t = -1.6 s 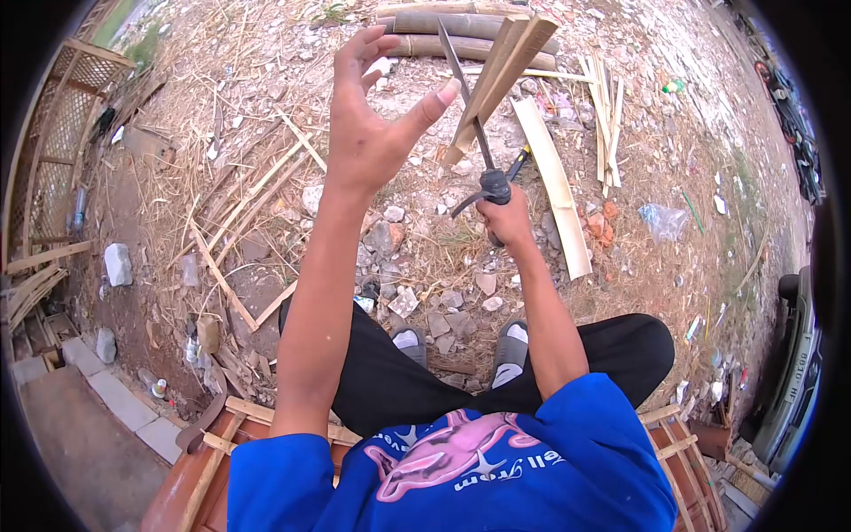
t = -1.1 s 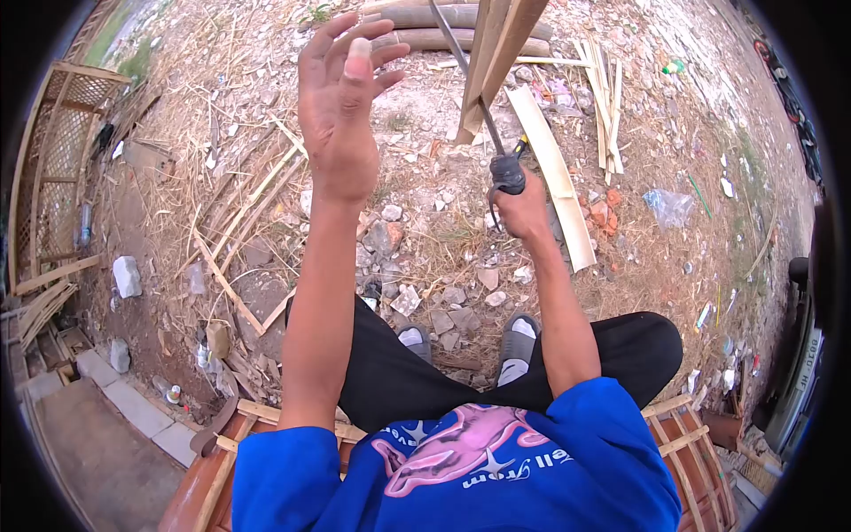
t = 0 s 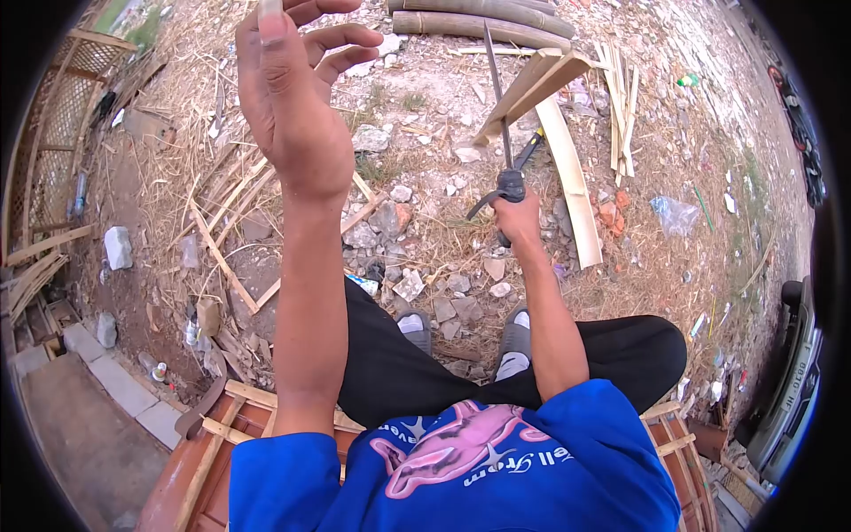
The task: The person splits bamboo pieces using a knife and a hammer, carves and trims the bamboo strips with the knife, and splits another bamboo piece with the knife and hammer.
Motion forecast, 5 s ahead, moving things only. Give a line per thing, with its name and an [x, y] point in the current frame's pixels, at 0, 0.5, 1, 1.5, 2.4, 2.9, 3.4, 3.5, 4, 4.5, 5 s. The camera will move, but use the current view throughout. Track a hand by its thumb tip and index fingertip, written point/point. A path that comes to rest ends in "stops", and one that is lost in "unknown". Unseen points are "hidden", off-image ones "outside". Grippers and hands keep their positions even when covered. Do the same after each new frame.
long knife with black handle: [505, 136] [442, 98] [424, 17] [377, 99] [371, 111] [419, 143] [446, 162] [445, 163] [436, 162] [444, 150] [436, 134]
partly split bamboo piece: [529, 90] [477, 39] outside [363, 43] [346, 51] [364, 98] [422, 107] [423, 106] [427, 104] [432, 101] [414, 85]
left hand: [254, 27]/outside [98, 146]/[139, 76] [68, 216]/[84, 166] [62, 234]/[77, 185] [106, 150]/[112, 116] [359, 69]/[381, 58] [451, 95]/[451, 75] [457, 92]/[456, 71] [462, 102]/[465, 90] [471, 87]/[467, 75] [454, 61]/[434, 55]
right hand: [494, 195]/[501, 194] [434, 168]/[442, 166] [409, 125]/[419, 121] [395, 158]/[399, 158] [392, 167]/[399, 162] [441, 196]/[439, 177] [463, 206]/[465, 194] [460, 208]/[463, 195] [439, 207]/[449, 194] [467, 210]/[469, 199] [491, 180]/[489, 168]

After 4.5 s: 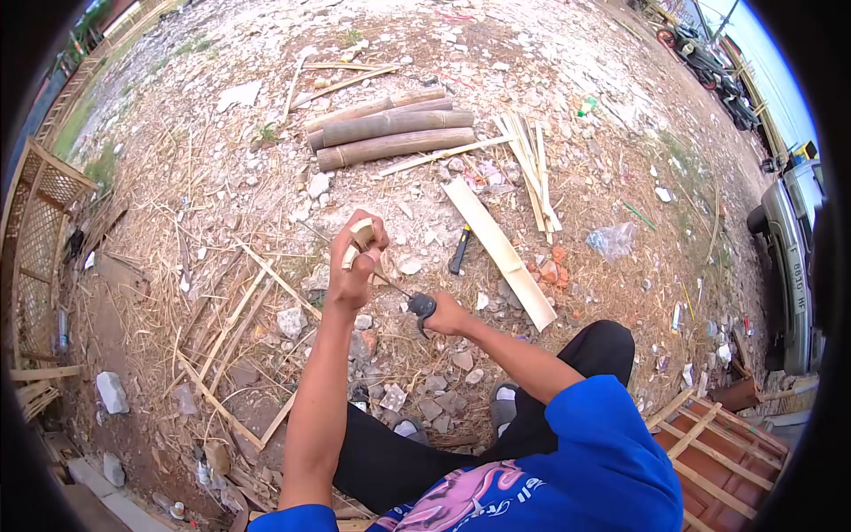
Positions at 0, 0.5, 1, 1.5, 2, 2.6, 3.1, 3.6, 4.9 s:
long knife with black handle: [386, 279] [376, 267] [381, 268] [386, 272] [378, 302] [385, 282] [351, 269] [365, 266] [365, 288]
partly split bamboo piece: [362, 250] [345, 238] [349, 229] [369, 227] [348, 257] [360, 238] [317, 245] [332, 233] [322, 272]
yellow and black claw hammer: [461, 247] [461, 247] [461, 247] [461, 247] [461, 247] [461, 247] [461, 247] [461, 247] [482, 210]
wide pale bamboo slat: [503, 253] [503, 253] [503, 253] [503, 253] [503, 253] [503, 253] [502, 251] [509, 249] [527, 261]
left hand: [379, 253]/[378, 236] [365, 228]/[351, 223] [374, 209]/[363, 212] [387, 223]/[391, 214] [343, 245]/[359, 221] [394, 340]/[361, 326] [377, 333]/[360, 318] [383, 329]/[367, 314] [374, 356]/[359, 346]
right hand: [419, 323]/[418, 314] [431, 292]/[427, 282] [420, 298]/[417, 285] [414, 310]/[418, 299] [382, 342]/[388, 327] [369, 354]/[377, 331] [486, 271]/[504, 243] [509, 272]/[536, 255] [502, 228]/[513, 223]

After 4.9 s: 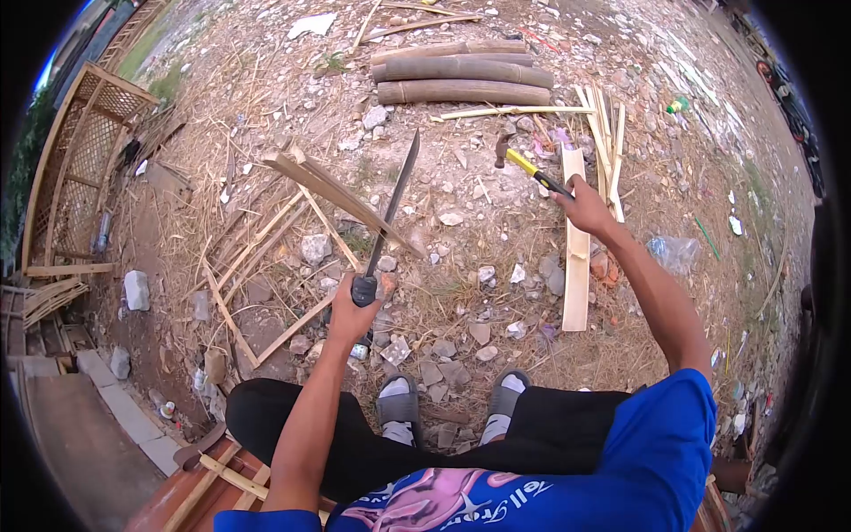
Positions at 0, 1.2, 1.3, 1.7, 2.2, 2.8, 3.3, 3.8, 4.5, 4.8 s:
long knife with black handle: [386, 226] [385, 244] [385, 246] [392, 240] [386, 240] [392, 243] [393, 243] [396, 240] stops
partly split bamboo piece: [343, 199] [356, 197] [357, 202] [372, 191] [357, 193] [373, 188] [371, 190] [380, 183] stops
yellow and black claw hammer: [537, 173] [462, 244] [462, 245] [461, 228] [463, 234] [459, 170] [479, 230] [472, 131] [467, 219] [493, 116]
right hand: [555, 197]/[569, 195] [496, 268]/[509, 263] [498, 268]/[511, 262] [493, 261]/[507, 255] [496, 265]/[508, 264] [491, 225]/[505, 230] [505, 267]/[517, 267] [495, 207]/[503, 216] [491, 255]/[502, 254] [503, 199]/[505, 214]

